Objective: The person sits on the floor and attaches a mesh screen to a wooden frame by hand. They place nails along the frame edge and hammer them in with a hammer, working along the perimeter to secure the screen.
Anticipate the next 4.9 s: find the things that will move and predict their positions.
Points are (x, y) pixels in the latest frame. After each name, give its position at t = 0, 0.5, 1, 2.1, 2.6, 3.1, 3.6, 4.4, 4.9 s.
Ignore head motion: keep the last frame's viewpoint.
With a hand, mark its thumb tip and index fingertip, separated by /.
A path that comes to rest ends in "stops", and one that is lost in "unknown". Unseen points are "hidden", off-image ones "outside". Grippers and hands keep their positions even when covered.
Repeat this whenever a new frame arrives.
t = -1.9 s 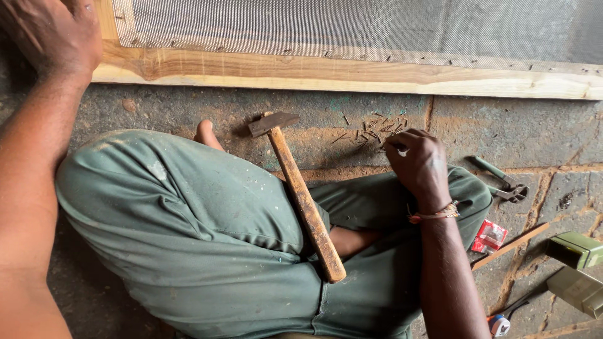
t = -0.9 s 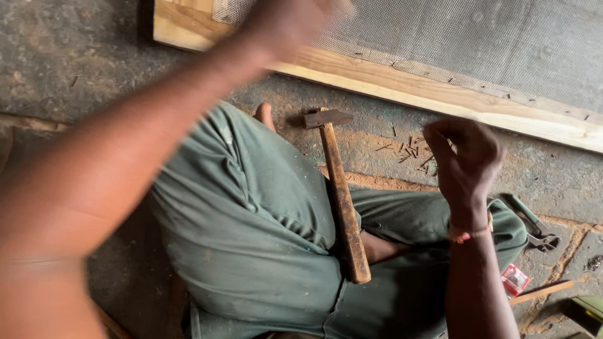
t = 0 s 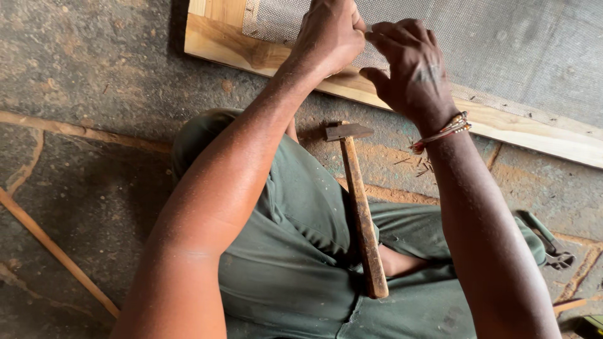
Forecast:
hammer with wooden handle: (361, 207) (361, 207) (361, 207) (361, 207) (361, 207) (361, 207) (425, 170) (458, 41) (451, 84)
left hand: (352, 37)/(358, 34) (338, 35)/outside (345, 32)/(344, 30) (346, 31)/(346, 41) (342, 40)/(343, 44) (340, 36)/(346, 43) (341, 36)/(342, 36) (345, 36)/(345, 34) (343, 35)/(347, 44)
right hand: (364, 67)/(371, 38) (366, 67)/(372, 57) (370, 62)/(372, 69) (370, 62)/(369, 64) (369, 60)/(372, 67) (368, 91)/(373, 86) (410, 165)/(404, 158) (446, 39)/(441, 13) (442, 90)/(448, 57)

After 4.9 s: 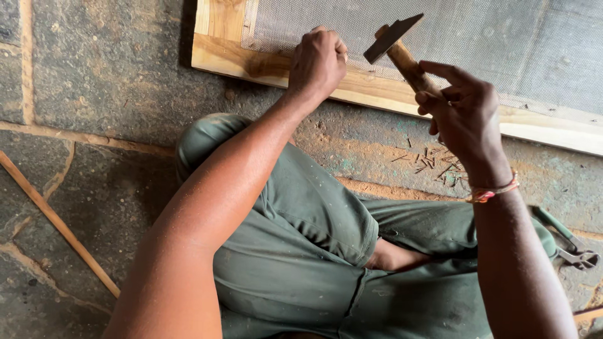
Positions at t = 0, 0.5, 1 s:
hammer with wooden handle: (424, 87) (417, 80) (415, 73)
right hand: (420, 94)/(423, 63) (410, 86)/(417, 57) (407, 91)/(407, 69)

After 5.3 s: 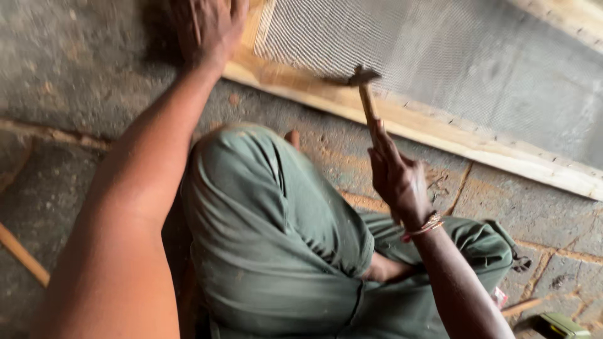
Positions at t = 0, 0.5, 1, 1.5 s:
hammer with wooden handle: (376, 132) (374, 130) (361, 207) (359, 213)
wooden frame with mesh screen: (433, 61) (433, 61) (433, 61) (441, 72)
right hand: (377, 153)/(388, 124) (369, 152)/(380, 124) (363, 210)/(361, 188) (392, 85)/(417, 51)

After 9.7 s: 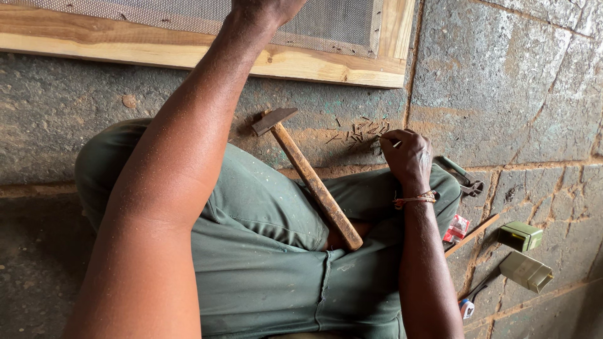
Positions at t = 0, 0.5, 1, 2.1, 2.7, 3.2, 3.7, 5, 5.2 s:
small dark nail: (396, 144) (387, 144) hidden hidden hidden hidden hidden (316, 58) (312, 58)
right hand: (385, 140)/(385, 136) (382, 140)/(382, 140) (391, 129)/(392, 131) (340, 29)/(330, 21) (320, 64)/(320, 45) (320, 63)/(320, 63) stops

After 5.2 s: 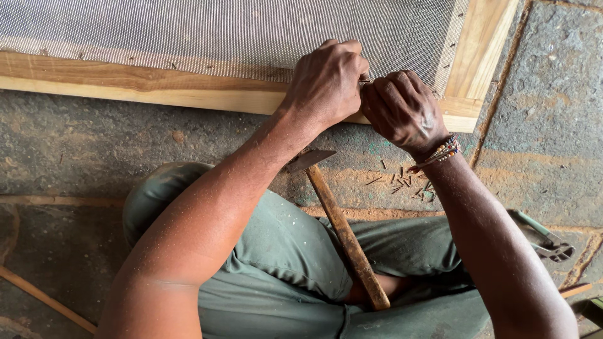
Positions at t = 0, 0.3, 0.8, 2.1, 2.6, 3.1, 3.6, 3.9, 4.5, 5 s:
hammer with wooden handle: (342, 227) (342, 227) (342, 227) (342, 227) (342, 227) (342, 227) (342, 227) (342, 227) (342, 227) (405, 222)
left hand: (352, 71)/(359, 72) (360, 72)/(368, 75) (357, 71)/(354, 73) (348, 78)/(355, 78) (352, 73)/(351, 81) (358, 79)/(355, 82) (352, 72)/(352, 82) (347, 74)/(355, 71) (360, 64)/(353, 81) (366, 50)/(354, 61)
right hand: (368, 94)/(367, 91) (364, 98)/(364, 94) (362, 97)/(364, 93) (362, 99)/(364, 93) (365, 96)/(364, 91) (366, 94)/(366, 90) (369, 93)/(368, 88) (367, 94)/(370, 90) (353, 140)/(362, 126) (398, 197)/(399, 176)

